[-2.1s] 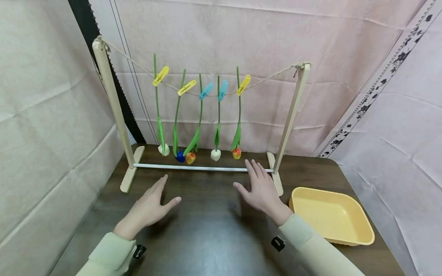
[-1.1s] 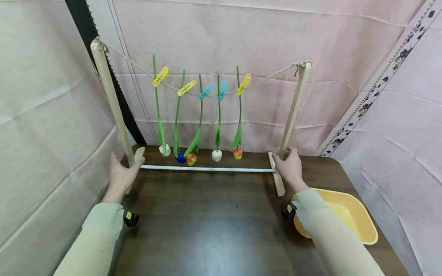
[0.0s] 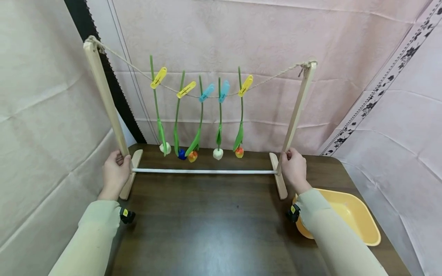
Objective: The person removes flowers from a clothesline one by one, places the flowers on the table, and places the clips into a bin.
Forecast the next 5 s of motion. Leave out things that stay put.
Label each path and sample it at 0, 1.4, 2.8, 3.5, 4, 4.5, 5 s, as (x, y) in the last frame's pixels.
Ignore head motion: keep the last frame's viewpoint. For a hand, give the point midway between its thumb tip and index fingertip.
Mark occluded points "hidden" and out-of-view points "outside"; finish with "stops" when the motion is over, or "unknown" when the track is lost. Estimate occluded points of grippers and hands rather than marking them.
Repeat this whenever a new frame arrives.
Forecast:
wooden clothesline rack: (204, 172) (200, 188) (194, 192) stops
orange tulip: (242, 123) (242, 123) (242, 123) (242, 123) (242, 123) (238, 140) (239, 141)
yellow clothespin: (246, 85) (246, 85) (246, 85) (246, 85) (246, 85) (240, 103) (241, 105)
left hand: (124, 153) (111, 170) (104, 163) (214, 165) (236, 149) (243, 147) (243, 154)
right hand: (281, 152) (288, 172) (289, 172) (269, 123) (248, 97) stops

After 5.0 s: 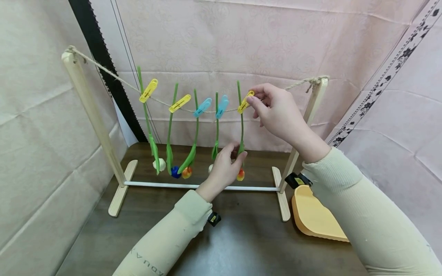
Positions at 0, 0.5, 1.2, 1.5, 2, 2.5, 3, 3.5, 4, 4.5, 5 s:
orange tulip: (242, 137) (242, 137) (243, 138) (244, 138) (243, 138) (241, 141) (239, 153) (216, 190) (184, 214) (177, 215) (177, 217)
yellow clothespin: (245, 103) (245, 103) (246, 104) (245, 105) (244, 107) (242, 102) (255, 97) (292, 156) (322, 191) (320, 210) (319, 214)
left hand: (244, 152) (243, 151) (245, 132) (245, 130) (244, 128) (243, 134) (242, 150) (225, 190) (202, 212) (192, 218) (193, 219)
right hand: (246, 96) (246, 97) (246, 99) (246, 99) (245, 102) (246, 97) (262, 94) (294, 155) (317, 188) (316, 207) (315, 208)

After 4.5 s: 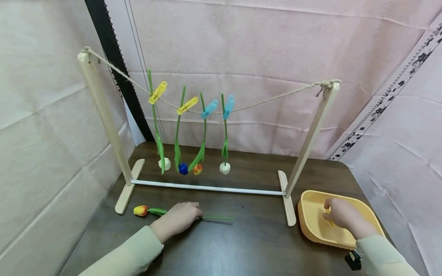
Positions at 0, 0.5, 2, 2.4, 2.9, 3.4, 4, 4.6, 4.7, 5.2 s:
orange tulip: (183, 215) (183, 217) (186, 226) stops
left hand: (197, 219) (198, 220) (214, 189) (220, 156) (226, 138) (228, 128) stops
right hand: (323, 212) (322, 214) (312, 182) (281, 150) (243, 109) (229, 101) (227, 102) (227, 100) (228, 99) (228, 103)

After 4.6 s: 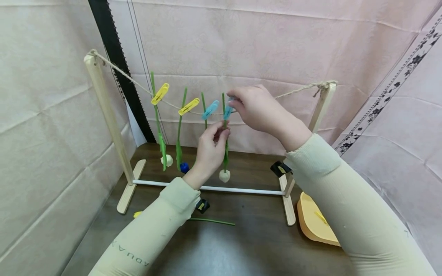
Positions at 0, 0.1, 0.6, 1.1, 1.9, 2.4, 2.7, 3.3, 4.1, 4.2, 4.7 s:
white tulip: (227, 142) (225, 142) (226, 142) (224, 144) (222, 155) (214, 166) (203, 174) (189, 204) (187, 209) stops
blue clothespin: (229, 110) (229, 110) (228, 111) (227, 109) (232, 105) (248, 126) (264, 141) (299, 194) (327, 218) (328, 220) (328, 222)
left hand: (228, 127) (227, 128) (227, 128) (226, 132) (225, 142) (221, 157) (217, 171) (206, 203) (204, 211) stops
right hand: (228, 101) (228, 100) (229, 104) (229, 100) (237, 98) (250, 121) (264, 139) (296, 189) (317, 206) (317, 207) (318, 209)

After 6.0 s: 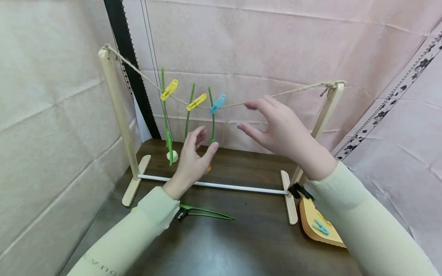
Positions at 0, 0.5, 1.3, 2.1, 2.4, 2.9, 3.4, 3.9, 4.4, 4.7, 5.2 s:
orange tulip: (213, 134) (213, 134) (212, 136) (214, 138) (214, 140) (214, 146) (212, 153) (208, 166) (198, 185) (197, 195) (190, 202)
blue clothespin: (218, 103) (218, 104) (217, 108) (216, 109) (216, 110) (217, 102) (229, 103) (243, 121) (266, 151) (282, 172) (316, 201)
left hand: (209, 136) (212, 124) (214, 129) (214, 126) (215, 128) (216, 135) (215, 145) (214, 162) (213, 183) (211, 195) (205, 205)
right hand: (242, 116) (219, 101) (219, 104) (217, 104) (217, 105) (221, 98) (235, 100) (244, 123) (267, 154) (279, 170) (312, 196)

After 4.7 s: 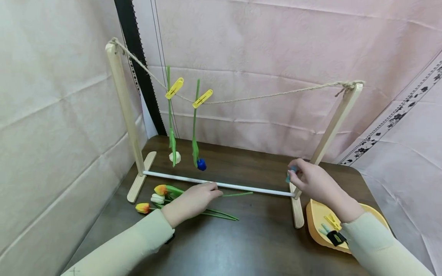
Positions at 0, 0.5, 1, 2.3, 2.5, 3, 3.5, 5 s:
orange tulip: (202, 195) (195, 202) (189, 205) (187, 212) stops
blue clothespin: (291, 175) (326, 205) (341, 226) (331, 229) (331, 229) (331, 229) hidden hidden
left hand: (216, 195) (210, 205) (205, 212) (210, 199) (206, 177) (196, 141) (195, 122) (197, 125)
right hand: (288, 172) (321, 200) (334, 217) unknown

